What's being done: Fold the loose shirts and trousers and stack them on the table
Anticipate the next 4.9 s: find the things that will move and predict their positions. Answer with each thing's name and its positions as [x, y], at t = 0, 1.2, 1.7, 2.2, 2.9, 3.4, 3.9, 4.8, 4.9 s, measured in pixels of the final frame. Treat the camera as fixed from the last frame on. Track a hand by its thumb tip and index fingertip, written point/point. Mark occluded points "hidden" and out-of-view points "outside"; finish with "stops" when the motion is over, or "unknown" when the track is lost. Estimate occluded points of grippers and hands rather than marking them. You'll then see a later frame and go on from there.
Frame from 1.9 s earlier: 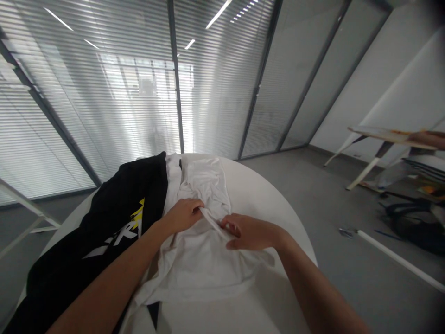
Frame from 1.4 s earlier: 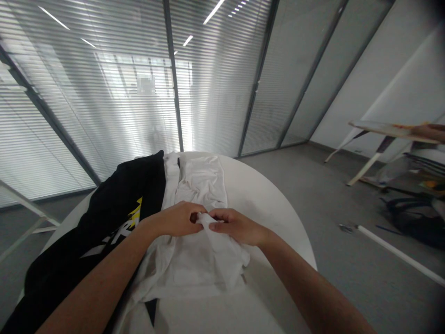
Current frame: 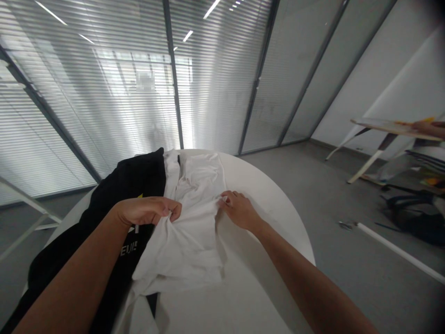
white T-shirt: [195, 219] [195, 218] [205, 210] [206, 208] [204, 205] [202, 205] [203, 206] [205, 209] [206, 209]
left hand: [170, 214]/[170, 219] [192, 179]/[193, 179] [191, 176]/[191, 166] [199, 215]/[202, 212] [195, 201]/[192, 203] [181, 195]/[184, 191] [182, 196]/[187, 194] [189, 240]/[197, 212] [190, 235]/[199, 210]
right hand: [222, 202]/[222, 197] [215, 215]/[214, 211] [233, 199]/[227, 194] [218, 211]/[216, 194] [201, 251]/[200, 244] [207, 255]/[206, 254] [207, 253]/[204, 238] [222, 231]/[224, 232] [225, 215]/[229, 218]

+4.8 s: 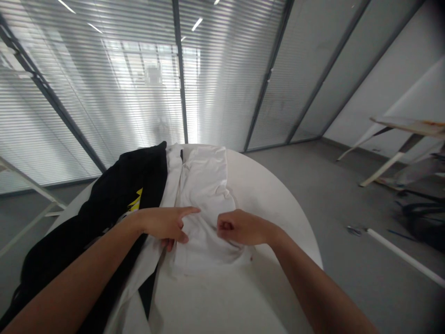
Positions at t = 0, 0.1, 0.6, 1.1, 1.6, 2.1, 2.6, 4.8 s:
white T-shirt: [206, 209] [206, 209] [207, 211] [207, 221] [208, 222] [208, 233] [210, 244] [210, 242]
left hand: [187, 241]/[197, 211] [188, 236]/[200, 209] [177, 243]/[191, 234] [187, 246]/[196, 240] [193, 212]/[200, 198] [192, 207]/[196, 204] [196, 215]/[198, 218] [191, 182]/[187, 180]
right hand: [222, 233]/[225, 234] [226, 215]/[231, 219] [238, 245]/[248, 245] [229, 226]/[236, 230] [233, 220]/[240, 227] [229, 203]/[225, 198] [233, 221]/[236, 227] [221, 179]/[222, 179]

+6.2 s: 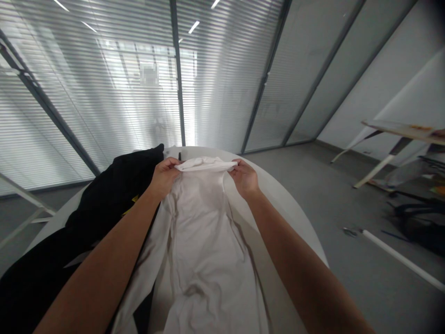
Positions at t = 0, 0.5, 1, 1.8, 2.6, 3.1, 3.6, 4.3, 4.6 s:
left hand: [185, 171]/[181, 167] [184, 168]/[180, 164] [179, 172]/[177, 169] [185, 172]/[186, 173] [202, 197]/[202, 180] [189, 184]/[187, 176] [179, 181]/[177, 177] [183, 177]/[184, 174] [182, 178]/[181, 174]
right hand: [234, 167]/[235, 165] [229, 163]/[228, 163] [234, 169]/[232, 168] [216, 173]/[207, 175] [216, 182]/[218, 172] [215, 184]/[217, 177] [218, 181]/[218, 174] [217, 180]/[216, 182] [220, 175]/[219, 175]

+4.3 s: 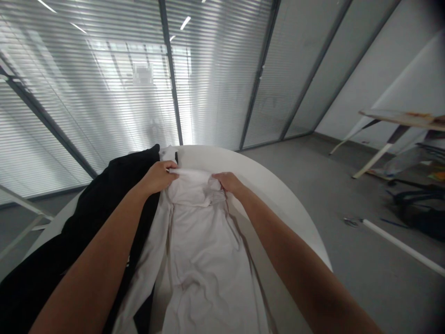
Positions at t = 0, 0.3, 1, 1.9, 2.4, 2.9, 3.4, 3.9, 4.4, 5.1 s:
white T-shirt: [204, 249] [204, 248] [204, 239] [204, 235] [205, 237] [203, 237] [204, 237] [208, 232] [208, 230] [208, 226]
left hand: [178, 176]/[179, 173] [178, 177]/[177, 173] [180, 169]/[178, 162] [171, 182]/[175, 181] [171, 190]/[176, 192] [186, 178]/[188, 176] [184, 181]/[181, 183] [183, 180]/[177, 184] [192, 190]/[181, 194] [189, 181]/[187, 180]
right hand: [214, 177]/[214, 180] [216, 173]/[216, 173] [223, 158]/[222, 162] [225, 168]/[225, 171] [228, 166]/[227, 168] [218, 178]/[221, 180] [222, 180]/[221, 180] [230, 177]/[230, 173] [216, 185]/[220, 174] [213, 183]/[220, 177]

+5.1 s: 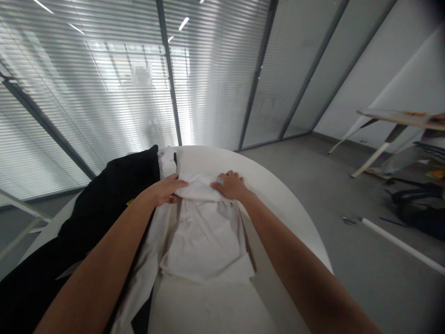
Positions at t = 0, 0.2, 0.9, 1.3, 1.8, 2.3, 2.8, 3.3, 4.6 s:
white T-shirt: [207, 227] [207, 228] [206, 226] [206, 221] [209, 214] [209, 212] [208, 212] [206, 208] [201, 206]
left hand: [188, 182]/[186, 180] [188, 187]/[184, 179] [180, 208]/[185, 178] [183, 214]/[180, 197] [179, 234]/[170, 226] [171, 229]/[178, 221] [188, 193]/[180, 196] [187, 178]/[182, 173] [177, 188]/[182, 176]
right hand: [212, 184]/[219, 178] [212, 183]/[219, 178] [215, 181]/[219, 178] [217, 177]/[219, 173] [228, 175]/[230, 171] [229, 175]/[233, 171] [228, 174]/[230, 171] [219, 167]/[219, 163] [222, 190]/[213, 187]

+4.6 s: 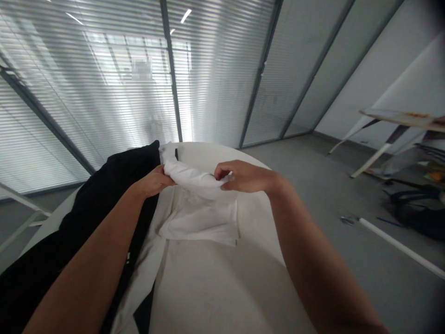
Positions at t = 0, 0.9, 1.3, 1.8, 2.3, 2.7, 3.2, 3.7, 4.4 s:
white T-shirt: [203, 202] [203, 209] [204, 217] [204, 219] [203, 219] [203, 224] [201, 228] [200, 231] [203, 234]
left hand: [179, 184]/[184, 172] [179, 194]/[181, 191] [173, 200]/[176, 200] [192, 202]/[180, 205] unknown
right hand: [225, 187]/[216, 183] [234, 200]/[225, 199] [228, 215]/[224, 214] [225, 205]/[222, 197] [236, 207]/[226, 197] [226, 209]/[231, 198] [235, 206]/[235, 208] [235, 237]/[228, 214] [230, 212]/[241, 223]

